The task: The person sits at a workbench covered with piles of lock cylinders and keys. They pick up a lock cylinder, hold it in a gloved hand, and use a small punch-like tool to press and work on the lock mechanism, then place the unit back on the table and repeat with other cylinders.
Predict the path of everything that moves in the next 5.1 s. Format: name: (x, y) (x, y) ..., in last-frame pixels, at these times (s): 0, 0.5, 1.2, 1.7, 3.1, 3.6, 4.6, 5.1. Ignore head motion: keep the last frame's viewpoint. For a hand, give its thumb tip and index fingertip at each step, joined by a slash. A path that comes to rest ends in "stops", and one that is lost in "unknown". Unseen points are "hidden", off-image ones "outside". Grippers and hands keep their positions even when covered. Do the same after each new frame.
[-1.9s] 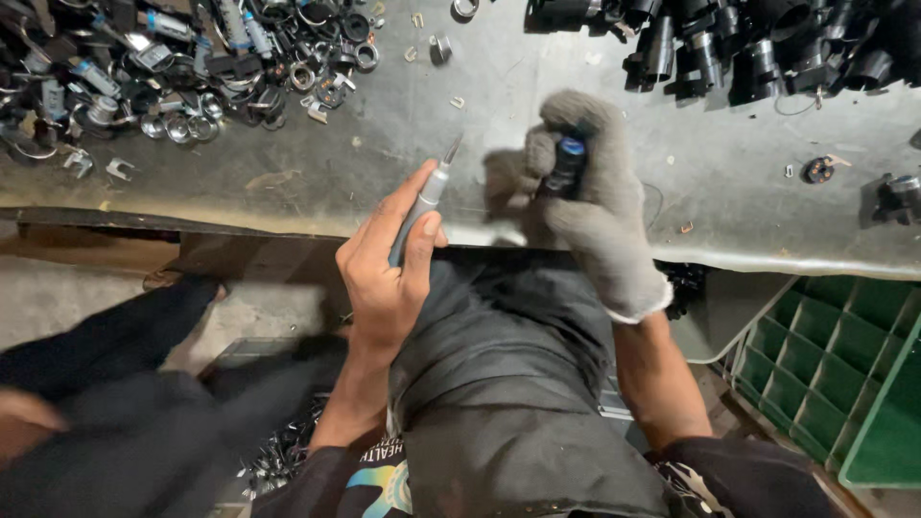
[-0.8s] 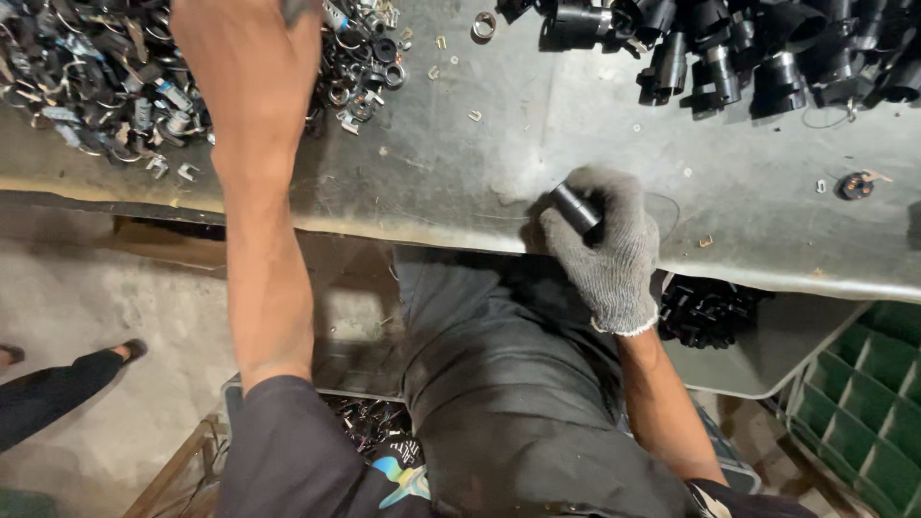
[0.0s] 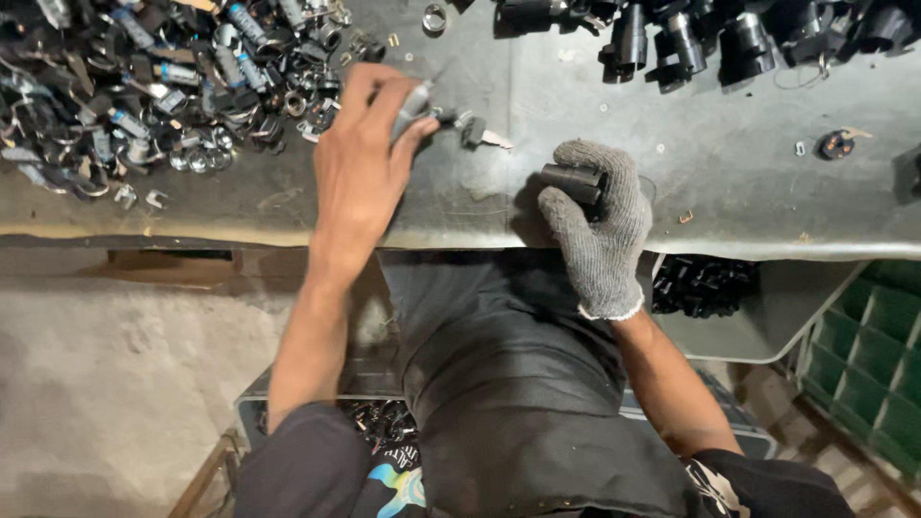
silver punch-like tool: (410, 109) (468, 158) (518, 203) (564, 210) (431, 346) (491, 339) (517, 320) (442, 312)
black lock housing: (573, 183) (595, 181) (604, 186) (600, 187) (573, 327) (586, 347) (588, 353) (589, 357)
pair of black-headed keys on a ring: (472, 129) (477, 159) (562, 191) (577, 186) hidden hidden hidden hidden
left hand: (437, 121)/(420, 83) (474, 162)/(465, 134) (558, 191)/(545, 176) (552, 203)/(578, 174) (476, 332)/(469, 300) (535, 326)/(510, 322) (565, 300)/(515, 319) (540, 312)/(502, 330)
right hand: (546, 191)/(568, 153) (602, 192)/(589, 147) (634, 161)/(606, 168) (623, 173)/(609, 168) (561, 352)/(547, 301) (564, 359)/(559, 315) (534, 328)/(527, 305) (548, 325)/(541, 303)

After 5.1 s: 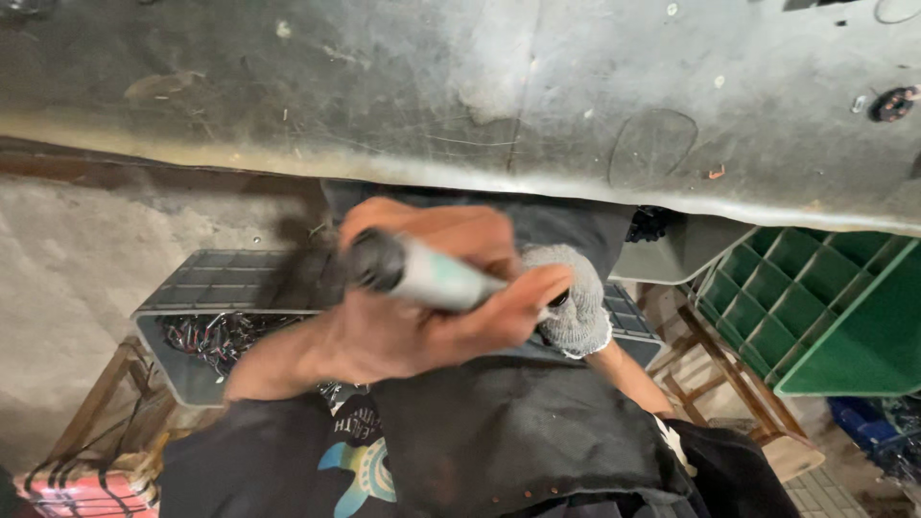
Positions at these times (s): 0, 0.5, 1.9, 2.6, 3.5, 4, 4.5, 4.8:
silver punch-like tool: (432, 276) (512, 304) (455, 338) (408, 173) (325, 58) (292, 66) (176, 84) (217, 72)
black lock housing: (558, 298) hidden hidden (570, 105) (481, 20) outside outside (452, 54)
pair of black-headed keys on a ring: hidden hidden hidden (478, 155) (380, 31) (333, 14) (250, 30) (310, 17)
blue-capped metal lock core: hidden hidden hidden (516, 133) (429, 15) outside hidden hidden
blue-capped metal lock core: hidden hidden hidden hidden hidden hidden (304, 54) (368, 36)
left hand: (568, 290)/(507, 302) (589, 282)/(524, 292) (571, 340)/(532, 321) (500, 165)/(463, 126) (398, 50)/(374, 13) (354, 28)/outside outside outside
right hand: (520, 263)/(511, 235) (526, 263)/(516, 237) (544, 250)/(533, 231) (611, 138)/(584, 38) (426, 44)/outside outside outside (388, 96)/outside

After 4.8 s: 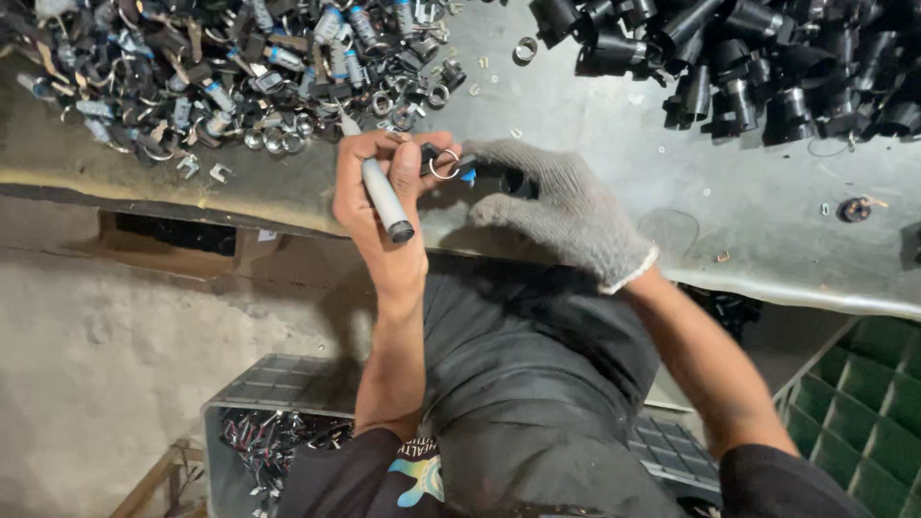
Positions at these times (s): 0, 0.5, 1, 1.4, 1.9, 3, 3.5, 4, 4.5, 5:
silver punch-like tool: (378, 190) (462, 191) (468, 186) (414, 180) (429, 174) (464, 196) (475, 250) (564, 293) (554, 325) (562, 330)
black lock housing: (518, 183) (563, 178) (568, 177) (620, 122) hidden (737, 356) hidden hidden hidden hidden
black lock housing: outside outside outside outside outside outside outside (672, 284) (651, 270) (641, 263)
pair of black-headed keys on a ring: (439, 161) (496, 184) (498, 184) (458, 165) (458, 158) (513, 192) stops
blue-capped metal lock core: (468, 173) (522, 179) (523, 181) (565, 122) hidden hidden hidden hidden hidden hidden
blue-capped metal lock core: hidden hidden hidden hidden hidden hidden hidden (657, 288) (649, 275) (636, 267)
chrome lock cap ring: hidden hidden hidden hidden hidden (914, 241) (908, 241) (640, 295) (638, 285) (627, 276)
left hand: (406, 148)/(401, 144) (510, 199)/(507, 163) (492, 193)/(501, 169) (443, 185)/(454, 157) (459, 165)/(449, 146) (531, 213)/(493, 158) (533, 251)/(482, 208) (596, 354)/(607, 263) (570, 321)/(580, 287) (585, 325)/(600, 294)
right hand: (476, 205)/(472, 152) (517, 183)/(519, 164) (525, 181)/(526, 166) (555, 123)/(559, 110) unknown

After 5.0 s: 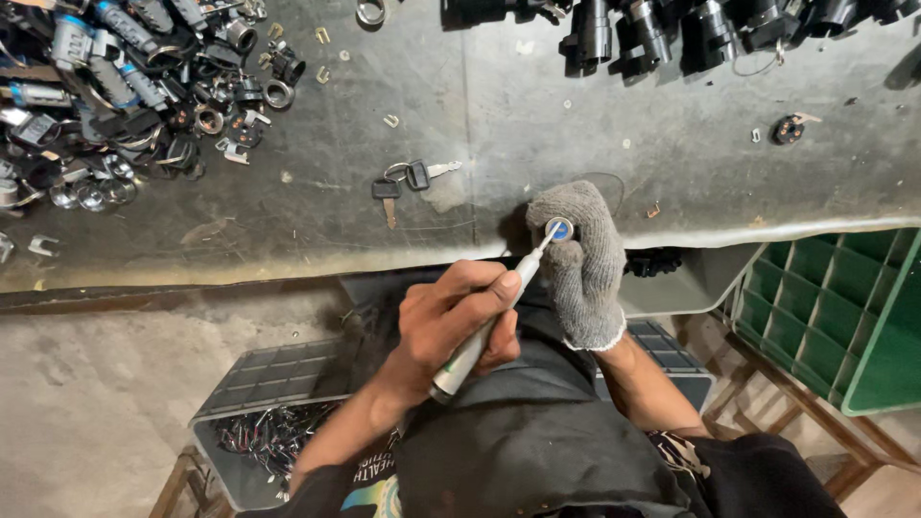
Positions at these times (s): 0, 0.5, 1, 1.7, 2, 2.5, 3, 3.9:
silver punch-like tool: (486, 325) (494, 323) (507, 322) (497, 272) (482, 266) (498, 260) (478, 280) (484, 225)
black lock housing: (560, 230) (541, 231) (548, 218) (556, 203) (541, 228) (560, 234) (567, 241) hidden
blue-capped metal lock core: (558, 230) (540, 231) (540, 230) (539, 230) (538, 230) (563, 236) hidden hidden
chrome lock cap ring: (558, 229) (544, 227) (543, 225) (540, 221) (539, 220) (570, 228) hidden hidden
left hand: (513, 309)/(517, 284) (512, 293)/(511, 280) (505, 309)/(527, 276) (511, 268)/(508, 237) (488, 273)/(488, 238) (498, 278)/(505, 237) (511, 282)/(508, 252) (495, 234)/(489, 205)
right hand: (559, 234)/(546, 209) (534, 231)/(529, 215) (564, 232)/(561, 201) (529, 227)/(544, 198) (540, 238)/(534, 198) (530, 259)/(551, 225) (539, 254)/(534, 251) (553, 212)/(558, 171)

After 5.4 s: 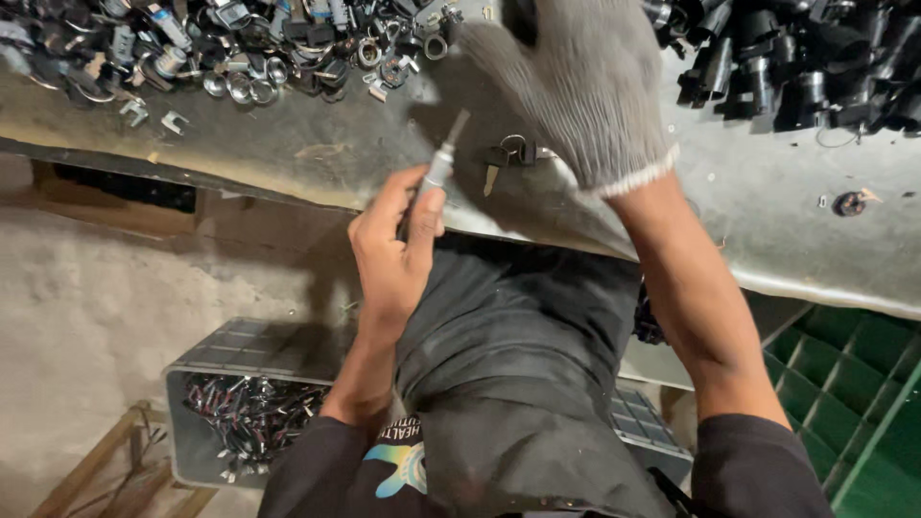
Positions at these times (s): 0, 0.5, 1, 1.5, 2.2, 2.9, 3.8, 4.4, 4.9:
silver punch-like tool: (432, 180) (497, 176) (519, 177) (566, 224) (531, 231) (460, 225) (522, 337) (535, 320) (540, 326)
black lock housing: (521, 20) (647, 193) (614, 199) (591, 208) (605, 238) (620, 261) (568, 321) (572, 333) (569, 332)
pair of black-headed keys on a ring: (509, 154) (528, 153) (564, 161) (582, 210) (565, 232) hidden hidden hidden hidden
blue-capped metal lock core: hidden (655, 202) (619, 201) (584, 206) (600, 233) (615, 261) (564, 321) hidden hidden
left hand: (436, 190)/(433, 172) (499, 177)/(512, 145) (550, 185)/(546, 159) (552, 243)/(575, 205) (568, 242)/(552, 221) (449, 225)/(453, 199) (580, 342)/(571, 311) (584, 317)/(558, 304) (583, 323)/(556, 309)
right hand: (476, 49)/(529, 18) (610, 179)/(625, 165) (586, 215)/(609, 175) (574, 214)/(584, 167) (570, 252)/(597, 203) (589, 267)/(608, 228) (569, 344)/(540, 291) (560, 342)/(546, 299) (554, 347)/(544, 319)

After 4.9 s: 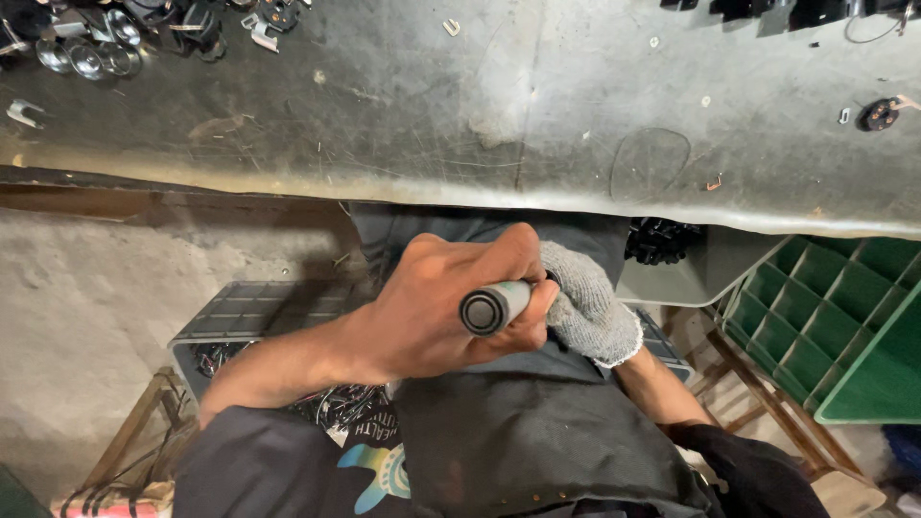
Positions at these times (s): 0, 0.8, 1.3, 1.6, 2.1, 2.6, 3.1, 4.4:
silver punch-like tool: (499, 305) (458, 322) (320, 279) (431, 153) (423, 102) (396, 110) (434, 122) (401, 98)
black lock housing: (550, 282) (540, 303) (594, 232) (625, 87) (603, 66) (548, 94) (566, 109) (706, 165)
pair of black-headed keys on a ring: hidden hidden hidden (504, 150) (490, 110) (456, 114) hidden (471, 111)
blue-capped metal lock core: hidden hidden hidden hidden (520, 96) (495, 97) (509, 111) hidden
left hand: (548, 297)/(516, 285) (517, 328)/(491, 315) (369, 315)/(362, 231) (498, 176)/(486, 127) (501, 138)/(475, 85) (471, 129)/(460, 92) (449, 144)/(483, 113) (442, 124)/(459, 92)
right hand: (535, 301)/(524, 270) (529, 312)/(514, 294) (618, 228)/(562, 210) (658, 112)/(610, 57) (661, 80)/(615, 6) (552, 103)/(526, 67) (513, 111)/(504, 117) (685, 162)/(715, 121)

